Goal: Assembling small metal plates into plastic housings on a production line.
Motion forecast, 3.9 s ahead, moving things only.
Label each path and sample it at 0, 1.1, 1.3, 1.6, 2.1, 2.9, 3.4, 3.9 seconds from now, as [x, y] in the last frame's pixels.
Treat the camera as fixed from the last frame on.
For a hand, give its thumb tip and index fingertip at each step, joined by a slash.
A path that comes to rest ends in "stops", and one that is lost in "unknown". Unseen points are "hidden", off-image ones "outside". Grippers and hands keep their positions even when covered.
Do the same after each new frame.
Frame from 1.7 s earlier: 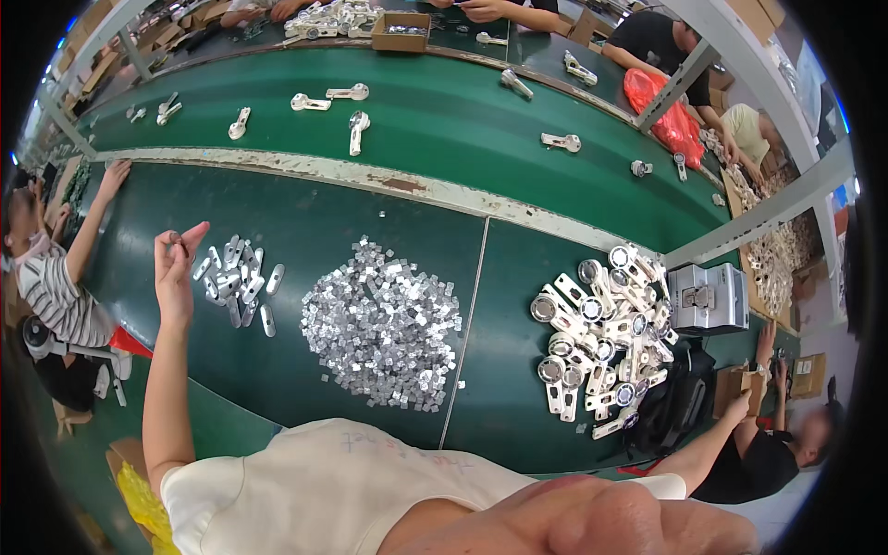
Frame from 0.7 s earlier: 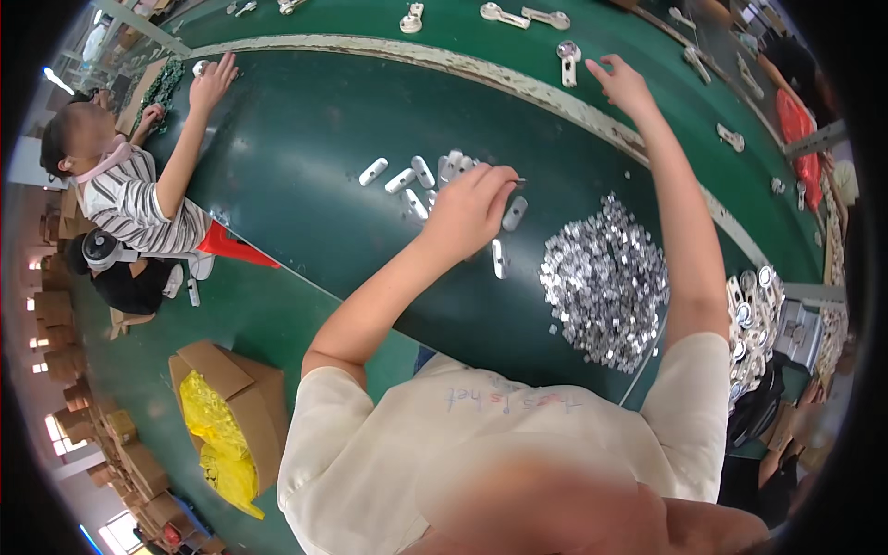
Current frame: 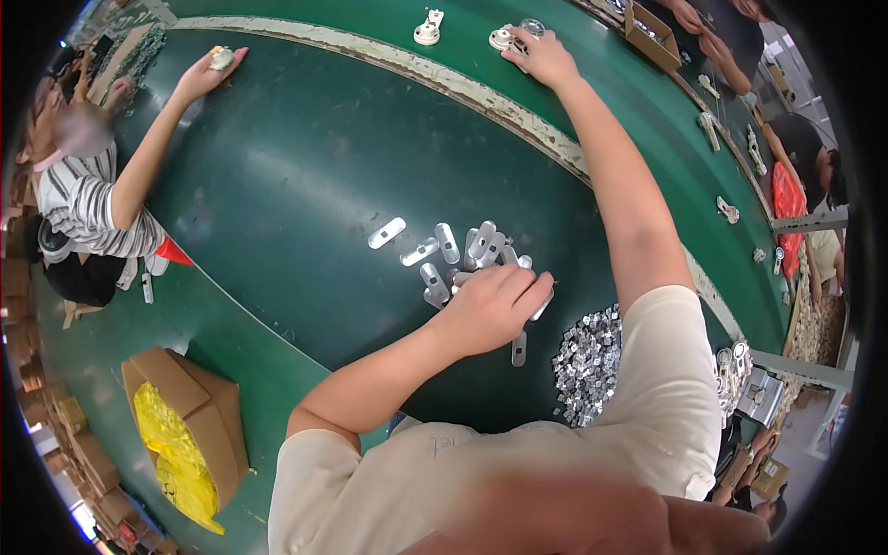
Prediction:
white and silver plastic housing: [527, 36] [609, 113] [646, 101] [749, 278] hidden hidden hidden hidden
oblong silver plate: hidden hidden [530, 263] [364, 171] hidden hidden [581, 329] [640, 355]
left hand: [522, 296]/[545, 279] [517, 292]/[537, 276] [511, 275]/[527, 265] [360, 177]/[362, 169] [451, 227]/[454, 230] [595, 333]/[598, 320] [587, 344]/[593, 329] [637, 372]/[644, 355]
right hand: [501, 60]/[514, 29] [613, 100]/[607, 93] [641, 105]/[651, 94] [749, 299]/[758, 279] [702, 421]/[721, 414] [608, 369]/[616, 350] [620, 361]/[627, 355] [665, 357]/[665, 345]

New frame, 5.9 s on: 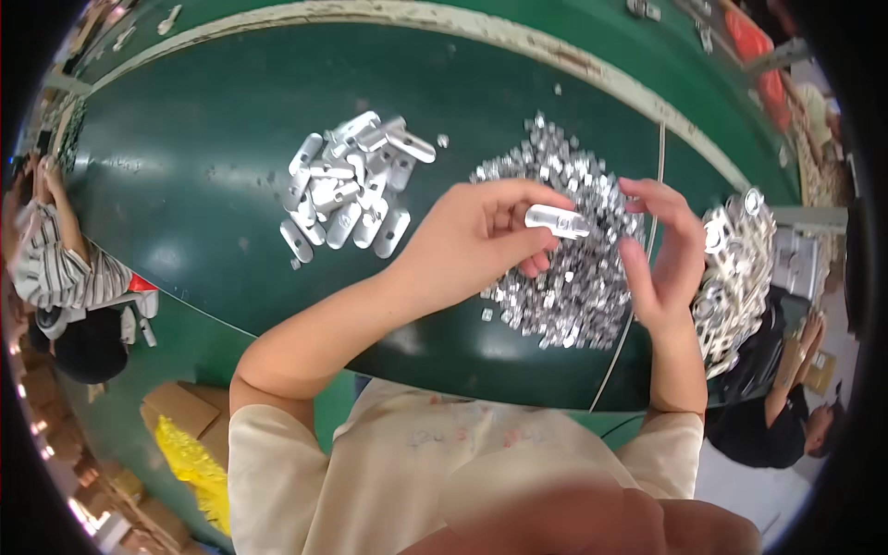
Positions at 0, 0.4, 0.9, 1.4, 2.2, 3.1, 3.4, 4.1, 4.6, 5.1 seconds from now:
oblong silver plate: [558, 221] [538, 190] [533, 186] [566, 248] [556, 252] hidden hidden hidden hidden hidden
white and silver plastic housing: hidden outside outside [599, 261] [583, 255] [626, 82] [629, 45] hidden hidden hidden
oblong silver plate: hidden hidden hidden hidden hidden hidden hidden [535, 199] [533, 216] [543, 233]
left hand: [547, 252]/[564, 219] [540, 214]/[549, 186] [533, 210]/[541, 179] [552, 270]/[575, 223] [537, 248]/[543, 226] [402, 134]/[404, 113] [393, 138]/[394, 129] [531, 208]/[528, 171] [535, 223]/[539, 199] [542, 241]/[549, 219]
right hand: [600, 246]/[628, 211] outside [630, 6]/[574, 9] [612, 284]/[622, 241] [579, 274]/[594, 239] [636, 32]/[648, 43] [585, 165]/[589, 131] [589, 216]/[575, 202] [580, 238]/[583, 223] [577, 241]/[580, 228]

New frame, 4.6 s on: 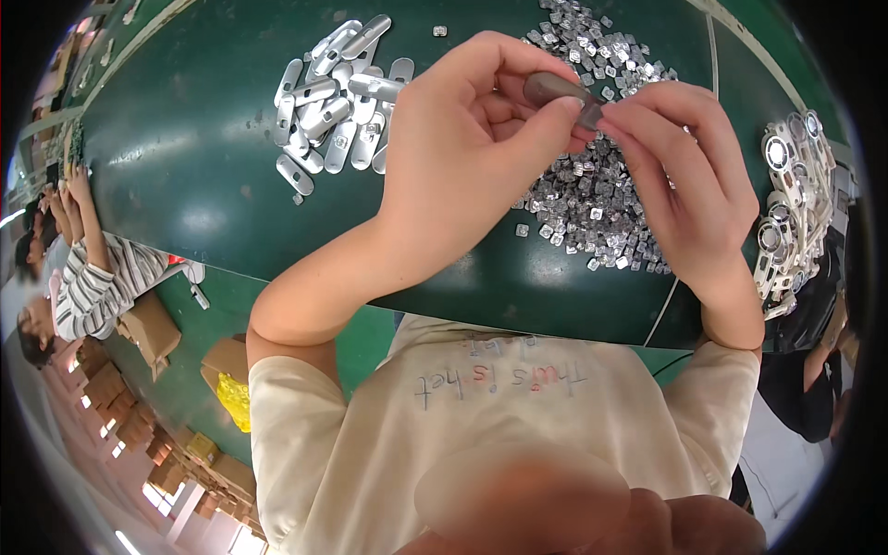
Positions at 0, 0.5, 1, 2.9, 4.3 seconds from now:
oblong silver plate: [565, 99] [580, 118] [581, 119] hidden [543, 52]
left hand: [569, 107]/[570, 78] [580, 128]/[586, 99] [583, 134]/[589, 105] [555, 122]/[550, 102] [530, 49]/[540, 40]
right hand: [630, 130]/[632, 108] [627, 134]/[629, 112] [626, 149]/[629, 112] [752, 385]/[749, 384] unknown

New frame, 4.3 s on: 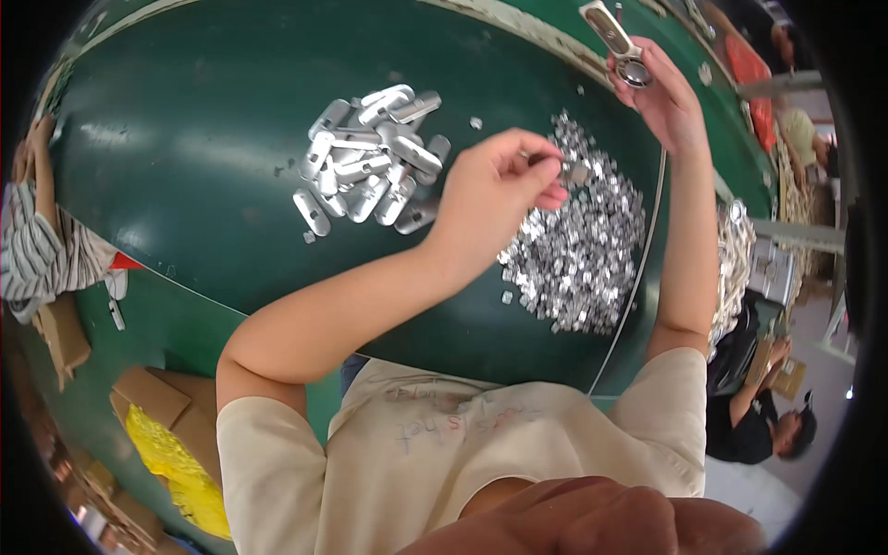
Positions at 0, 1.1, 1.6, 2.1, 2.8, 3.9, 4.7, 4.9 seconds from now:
oblong silver plate: [561, 168] [572, 166] [572, 180] [577, 195] [582, 201] [541, 174] [637, 269] [642, 267]
small square silver button: hidden hidden [637, 197] [624, 204] [592, 207] hidden hidden hidden
white and silver plastic housing: hidden hidden hidden hidden hidden [641, 16] [662, 278] [659, 271]
left hand: [554, 165]/[559, 158] [565, 171]/[564, 154] [560, 185]/[563, 158] [566, 205]/[571, 177] [578, 216]/[587, 187] [540, 188]/[539, 161] [617, 293]/[639, 243] [615, 288]/[639, 236]
right hand: [650, 54]/[621, 45] [579, 93]/[586, 89] [642, 209]/[635, 167] [630, 212]/[628, 195] [600, 239]/[613, 218] [631, 25]/[634, 15] [652, 297]/[692, 263] [648, 294]/[684, 257]

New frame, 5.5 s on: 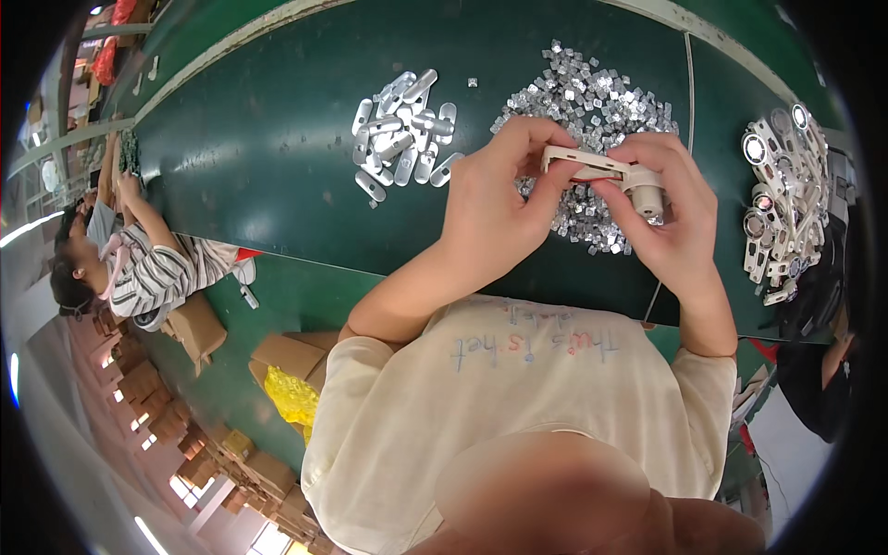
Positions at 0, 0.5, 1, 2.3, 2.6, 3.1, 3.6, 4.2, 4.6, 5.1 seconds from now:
white and silver plastic housing: [610, 171] [564, 6] hidden hidden hidden hidden hidden hidden hidden hidden
oblong silver plate: hidden hidden hidden [469, 139] [559, 101] [571, 120] [549, 111] [538, 109] [549, 109] [565, 119]
small square silver button: hidden hidden hidden hidden [629, 158] [586, 122] hidden hidden hidden hidden
white and silver plastic housing: hidden hidden hidden hidden hidden hidden hidden hidden outside [641, 114]
left hand: [571, 167]/[566, 146] [527, 127]/[463, 57] [437, 99]/[437, 93] [475, 149]/[473, 134] [548, 103]/[554, 71] [565, 132]/[565, 103] [537, 115]/[543, 92] [526, 121]/[526, 95] [538, 122]/[535, 93] [555, 143]/[553, 100]
right hand: [605, 189]/[620, 154] [563, 11]/outside [610, 112]/[610, 84] [597, 154]/[582, 127] [636, 169]/[627, 130] [594, 141]/[603, 126] [590, 122]/[584, 88] unknown

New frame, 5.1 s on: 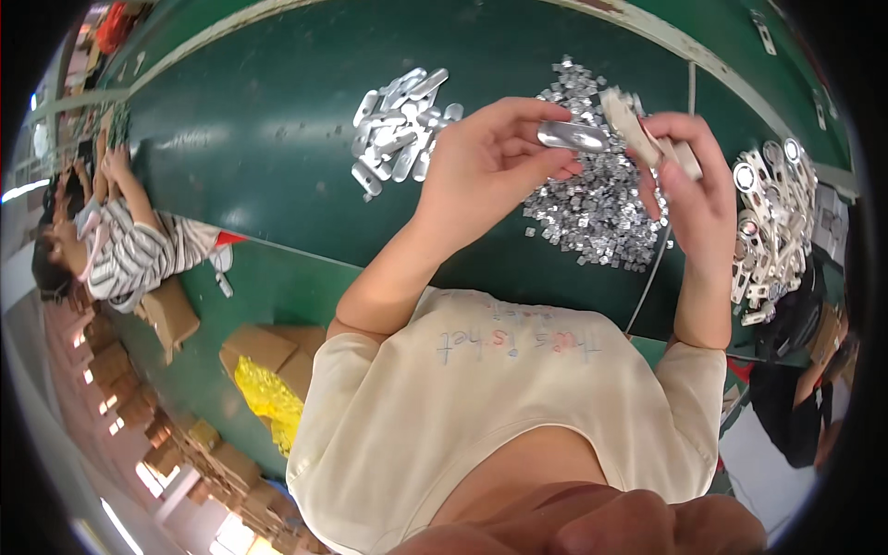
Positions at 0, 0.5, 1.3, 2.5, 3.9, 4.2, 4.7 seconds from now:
oblong silver plate: [573, 136] [581, 161] hidden hidden hidden hidden hidden
white and silver plastic housing: [647, 139] [599, 165] [584, 162] hidden hidden hidden hidden
oblong silver plate: hidden hidden hidden [540, 134] [549, 145] [504, 149] [534, 139]
white and silver plastic housing: hidden hidden hidden hidden hidden outside [630, 61]
left hand: [562, 157]/[563, 116] [560, 181]/[570, 137] [543, 144]/[540, 126] [527, 131]/[519, 114] [535, 156]/[538, 121] [494, 161]/[493, 130] [528, 158]/[523, 125]
right hand: [658, 159]/[645, 124] [609, 186]/[617, 144] [579, 163]/[593, 143] [624, 156]/[611, 135] [698, 3]/outside outside [633, 83]/[642, 29]

